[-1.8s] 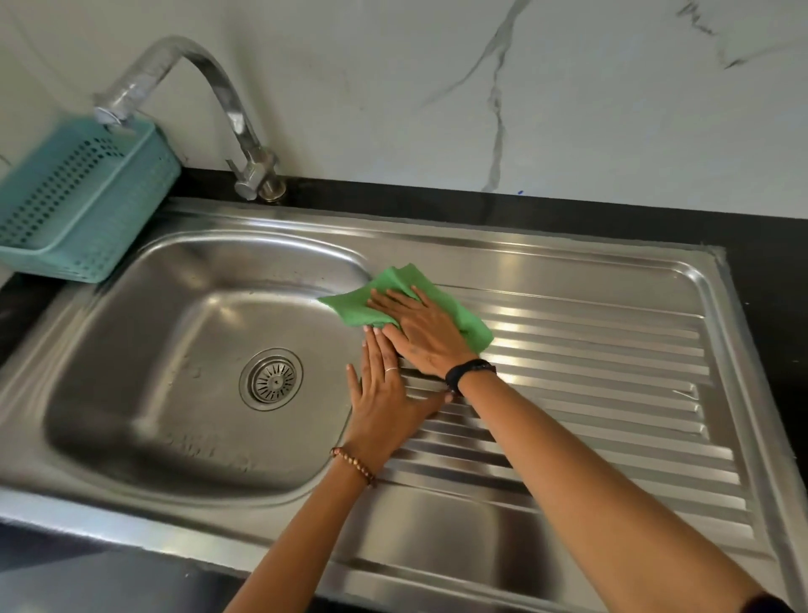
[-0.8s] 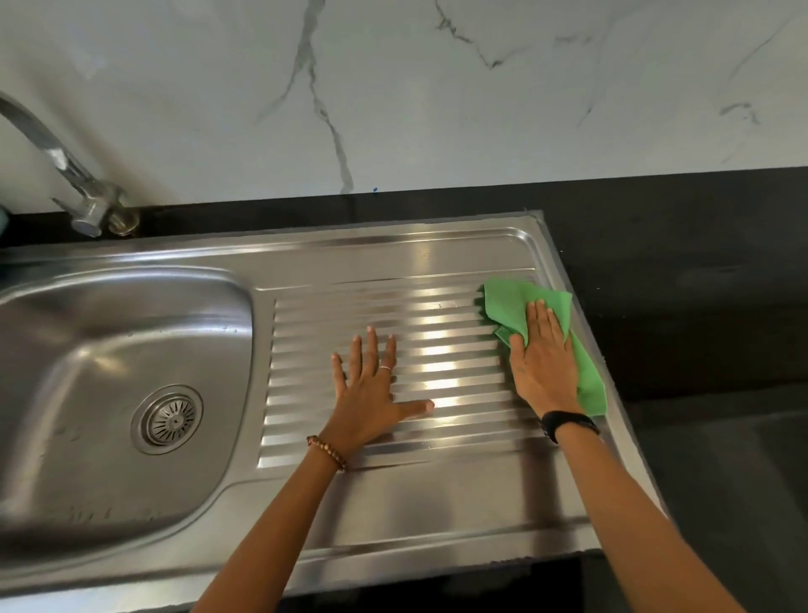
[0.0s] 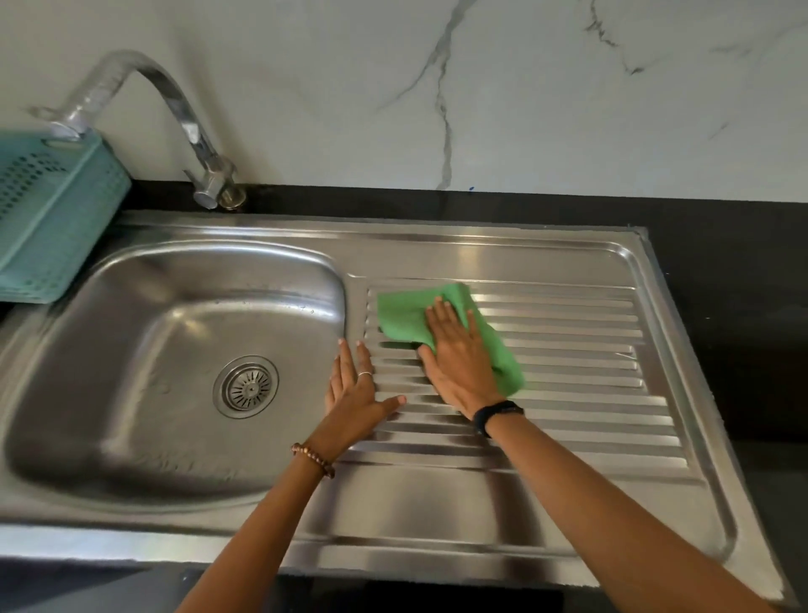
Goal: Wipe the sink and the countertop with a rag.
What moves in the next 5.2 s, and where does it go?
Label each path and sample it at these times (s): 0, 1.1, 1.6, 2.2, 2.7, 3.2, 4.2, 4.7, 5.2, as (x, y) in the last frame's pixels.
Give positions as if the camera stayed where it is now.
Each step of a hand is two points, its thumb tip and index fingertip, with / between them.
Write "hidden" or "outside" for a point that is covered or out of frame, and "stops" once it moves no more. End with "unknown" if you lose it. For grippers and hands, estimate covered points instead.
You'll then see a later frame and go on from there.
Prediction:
green rag: (449, 331) (603, 361) (644, 387) (525, 373) (378, 362) (549, 388) (581, 421) (372, 393) (534, 427)
left hand: (407, 394)/(357, 335) (539, 438)/(524, 369) (539, 439)/(524, 369) (381, 425)/(316, 371) (380, 438)/(326, 385) (528, 478)/(477, 396) (417, 465)/(349, 404) (389, 473)/(329, 411) (537, 515)/(487, 424)
right hand: (420, 341)/(430, 303) (586, 359)/(579, 324) (620, 381)/(641, 352) (497, 371)/(516, 342) (353, 372)/(352, 338) (527, 392)/(523, 356) (546, 421)/(555, 382) (346, 410)/(342, 368) (515, 434)/(511, 391)

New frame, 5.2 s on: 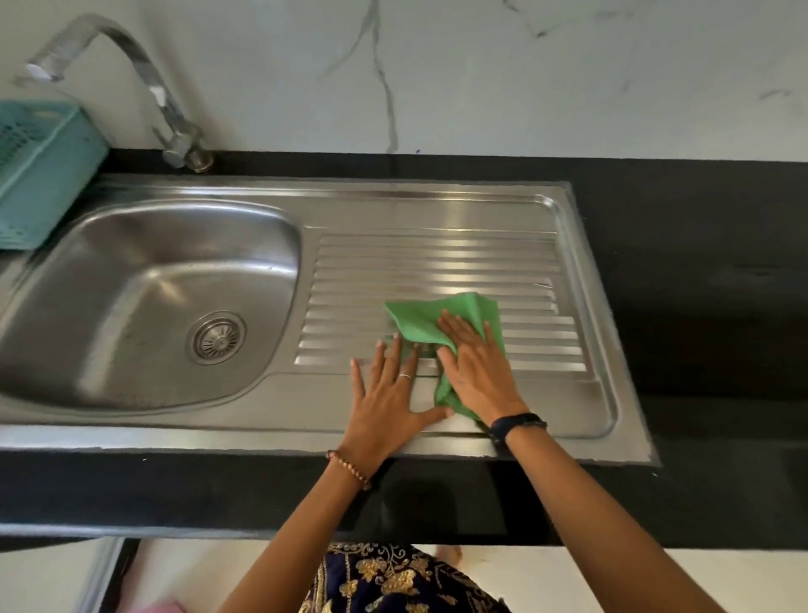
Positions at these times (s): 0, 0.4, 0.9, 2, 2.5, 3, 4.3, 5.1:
green rag: (456, 339) (574, 356) (562, 351) (447, 362) (600, 409) (583, 397) (463, 386) (346, 405)
left hand: (452, 406)/(414, 335) (471, 428)/(443, 350) (417, 410)/(377, 335) (432, 427)/(387, 359) (483, 454)/(445, 380) (471, 442)/(442, 376) (283, 416)/(247, 383) (187, 436)/(161, 386)
right hand: (438, 343)/(438, 312) (563, 366)/(586, 334) (550, 357)/(571, 332) (435, 380)/(434, 341) (579, 427)/(594, 393) (577, 421)/(576, 379) (463, 404)/(462, 362) (369, 439)/(334, 397)

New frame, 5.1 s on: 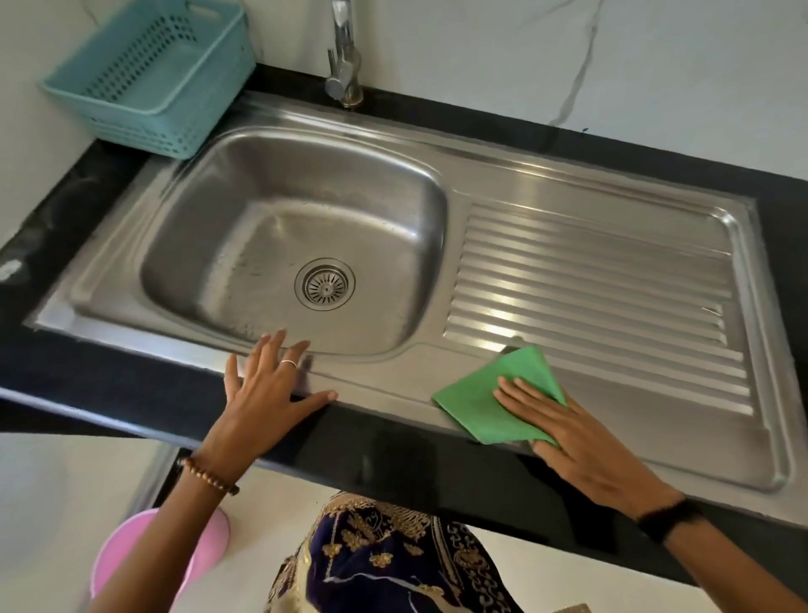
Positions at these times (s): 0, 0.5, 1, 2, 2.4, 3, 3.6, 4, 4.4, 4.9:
green rag: (505, 397) (351, 373) (444, 403) (195, 328) (108, 290) (112, 261) (244, 133) (291, 131) (413, 163) (425, 265)
left hand: (337, 389)/(308, 332) (288, 388)/(280, 348) (287, 385)/(279, 346) (109, 269)/(125, 250) (91, 240)/(113, 212) (146, 138)/(142, 93) (134, 109)/(124, 97) (142, 126)/(134, 115) (173, 171)/(164, 127) (197, 333)/(231, 277)
right hand: (524, 437)/(496, 386) (363, 395)/(337, 367) (460, 438)/(432, 410) (204, 359)/(177, 323) (103, 314)/(102, 278) (100, 292)/(102, 244) (229, 154)/(219, 119) (298, 146)/(288, 108) (414, 189)/(418, 154) (411, 271)/(430, 249)

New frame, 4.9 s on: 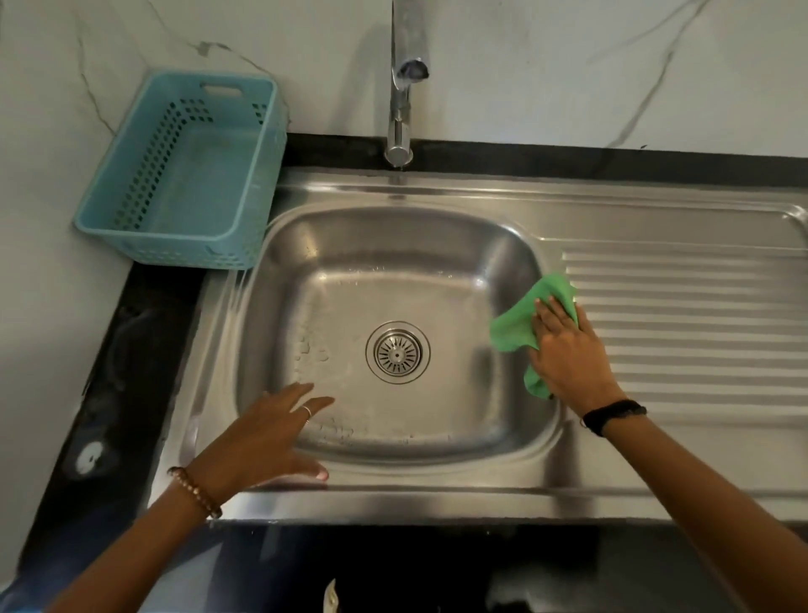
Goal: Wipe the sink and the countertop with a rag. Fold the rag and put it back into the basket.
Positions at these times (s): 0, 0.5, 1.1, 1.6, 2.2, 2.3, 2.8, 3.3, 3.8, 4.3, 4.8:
green rag: (538, 329) (489, 454) (256, 464) (317, 298) (341, 212) (294, 231) (260, 310) (230, 441) (336, 328) (311, 342) (335, 354)
left hand: (332, 473)/(336, 390) (330, 468)/(325, 382) (186, 411)/(205, 346) (198, 374)/(193, 322) (197, 339)/(201, 301) (193, 334)/(193, 292) (177, 307)/(157, 229) (174, 315)/(137, 237) (252, 314)/(315, 318) (263, 330)/(296, 325) (261, 341)/(282, 297)
right hand: (527, 339)/(534, 308) (462, 509)/(488, 516) (246, 429)/(262, 437) (332, 271)/(314, 266) (327, 243)/(346, 202) (293, 260)/(298, 219) (264, 323)/(245, 306) (246, 449)/(219, 447) (376, 294)/(334, 284) (440, 259)/(376, 261) (398, 343)/(384, 301)

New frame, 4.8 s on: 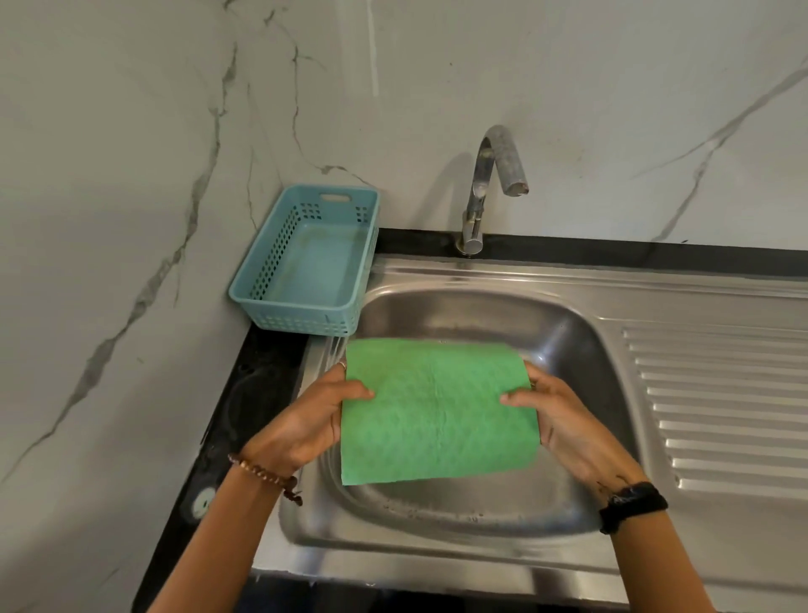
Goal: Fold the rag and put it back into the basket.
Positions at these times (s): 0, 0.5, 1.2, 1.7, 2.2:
green rag: (438, 411) (452, 414) (449, 389) (423, 316) (315, 238)
left hand: (377, 395)/(391, 358) (403, 404)/(417, 348) (420, 368)/(427, 364) (384, 361)/(388, 286) (277, 251)/(292, 208)
right hand: (495, 403)/(481, 364) (493, 392)/(472, 346) (478, 343)/(444, 349) (443, 315)/(424, 266) (326, 226)/(318, 209)

